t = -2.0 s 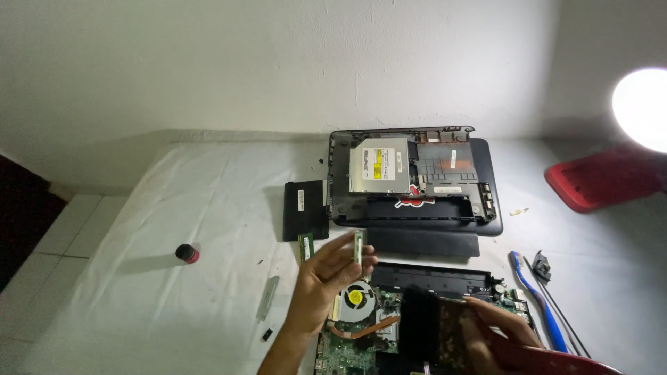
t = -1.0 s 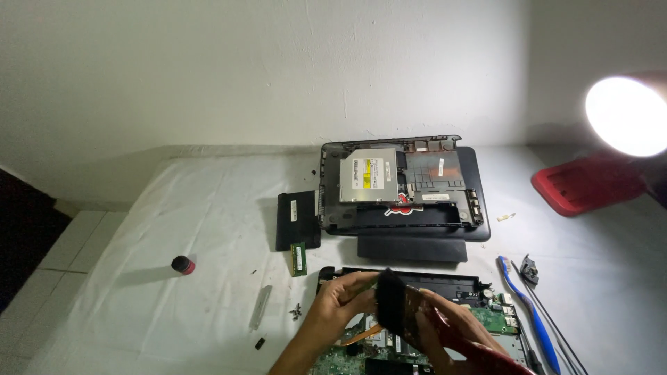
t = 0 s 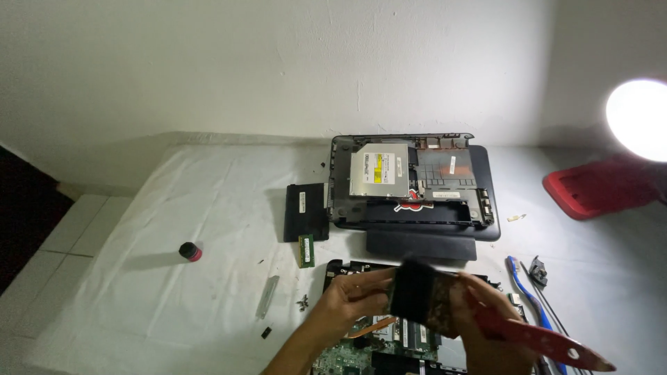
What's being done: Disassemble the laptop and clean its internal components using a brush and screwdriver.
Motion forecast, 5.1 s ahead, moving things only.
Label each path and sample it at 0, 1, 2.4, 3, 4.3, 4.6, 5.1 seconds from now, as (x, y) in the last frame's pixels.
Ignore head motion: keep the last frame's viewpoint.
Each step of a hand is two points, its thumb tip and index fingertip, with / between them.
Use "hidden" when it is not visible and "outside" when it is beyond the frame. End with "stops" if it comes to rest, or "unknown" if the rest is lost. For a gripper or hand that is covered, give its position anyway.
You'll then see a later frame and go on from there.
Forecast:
red-handled paintbrush: (467, 310) (512, 338) (433, 335) (484, 332) (542, 330) (558, 313) (562, 322)
left hand: (389, 301)/(400, 268) (283, 246)/(283, 236) (358, 265)/(359, 256) (365, 276)/(364, 263) stops
right hand: (456, 296)/(462, 279) (514, 328)/(521, 310) (425, 332)/(424, 305) (472, 330)/(465, 307) (528, 320)/(541, 303) (550, 304)/(563, 287) (551, 308)/(556, 290)

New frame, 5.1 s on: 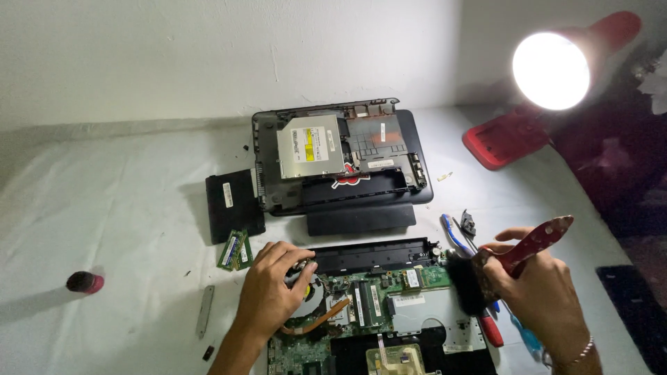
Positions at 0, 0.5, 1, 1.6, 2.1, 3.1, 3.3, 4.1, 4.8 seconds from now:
red-handled paintbrush: (498, 271) (429, 267) (407, 270) (392, 290) (369, 309) (356, 290) (354, 304) (472, 307) (454, 316)
left hand: (314, 265)/(311, 254) (314, 266)/(311, 254) (314, 266)/(312, 257) (312, 264)/(310, 255) (311, 263)/(308, 252) (292, 249)/(289, 238) (294, 250)/(291, 238) (347, 327)/(345, 324) (356, 319)/(343, 327)
right hand: (488, 261)/(490, 243) (415, 263)/(410, 252) (396, 266)/(391, 259) (380, 283)/(374, 274) (359, 302)/(355, 293) (341, 284)/(335, 274) (340, 296)/(333, 293) (465, 285)/(462, 278) (450, 298)/(447, 291)

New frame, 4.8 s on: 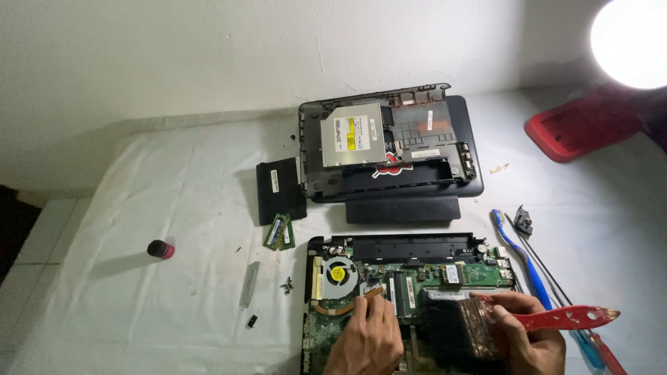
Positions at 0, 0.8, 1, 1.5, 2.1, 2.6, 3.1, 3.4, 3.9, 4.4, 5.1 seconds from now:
red-handled paintbrush: (500, 325) (495, 328) (494, 328) (495, 328) (497, 321) (490, 294) (427, 293) (449, 288) (455, 270) (437, 284) (464, 269)
small black plastic piece: hidden hidden hidden hidden (382, 288) (377, 256) (380, 256) (382, 256) (385, 255) hidden hidden
left hand: (392, 314)/(379, 320) (380, 309)/(368, 313) (385, 312)/(372, 314) (377, 307)/(367, 316) (382, 267)/(382, 265) (364, 252)/(371, 246) (380, 271)/(373, 246) (382, 270)/(382, 252) (376, 253)/(384, 257) (375, 248)/(379, 255) (382, 254)/(385, 261)
right hand: (497, 305)/(494, 297) (489, 308)/(483, 298) (490, 308)/(483, 298) (489, 306)/(486, 297) (498, 301)/(495, 292) (485, 273)/(481, 261) (431, 287)/(428, 263) (452, 280)/(453, 256) (449, 274)/(454, 251) (437, 282)/(448, 255) (457, 269)/(468, 245)

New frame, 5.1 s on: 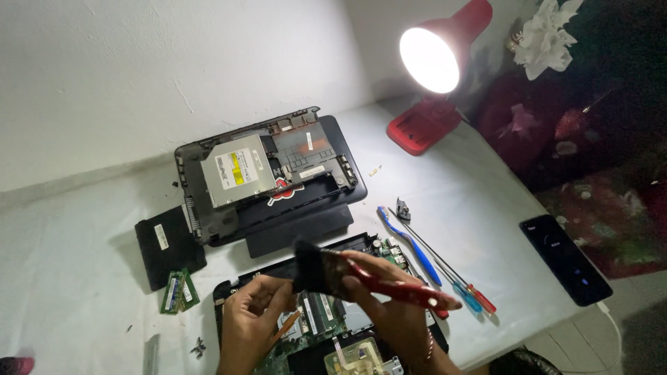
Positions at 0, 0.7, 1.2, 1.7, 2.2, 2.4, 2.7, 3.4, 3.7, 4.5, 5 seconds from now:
red-handled paintbrush: (356, 277) (368, 281) (375, 287) (335, 293) (209, 329) (200, 326) (197, 372) outside outside outside outside
small black plastic piece: hidden (211, 265) (162, 264) hidden hidden hidden hidden hidden hidden hidden hidden
left hand: (288, 286)/(293, 292) (208, 272)/(207, 265) (161, 268)/(154, 257) (191, 278)/(182, 266) (203, 298)/(212, 292) (215, 300)/(217, 292) (211, 298)/(211, 293) (213, 296)/(211, 286) (208, 293)/(210, 284) (206, 294)/(212, 288) (208, 293)/(215, 287)
right hand: (351, 279)/(355, 255) (366, 279)/(370, 251) (377, 281)/(373, 267) (334, 304)/(328, 310) (192, 342)/(196, 342) (185, 334)/(194, 339) outside outside outside outside unknown

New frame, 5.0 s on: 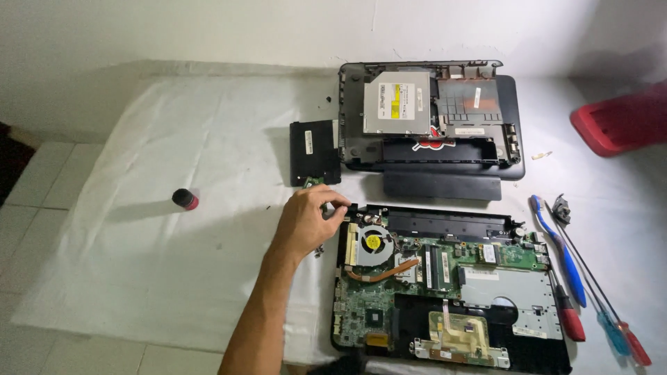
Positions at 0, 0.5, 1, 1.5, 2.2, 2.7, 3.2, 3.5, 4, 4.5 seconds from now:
red-handled paintbrush: (412, 352) (476, 358) (491, 368) (516, 370) outside (540, 357) (570, 374) outside (598, 351) outside

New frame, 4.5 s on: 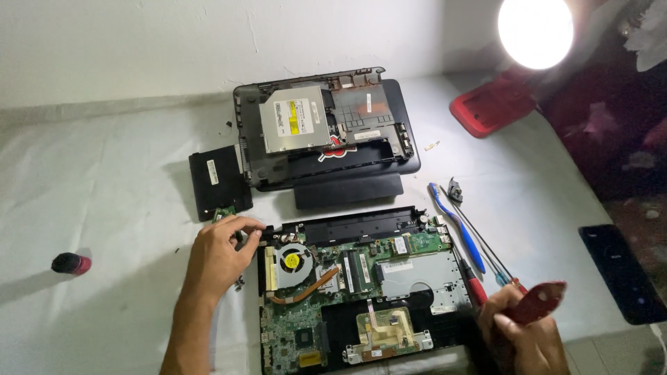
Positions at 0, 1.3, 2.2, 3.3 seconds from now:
red-handled paintbrush: (511, 321) (431, 261) (384, 267) (377, 256)
right hand: (498, 322)/(487, 331) (432, 248)/(424, 256) (379, 256)/(374, 272) (380, 240)/(375, 255)

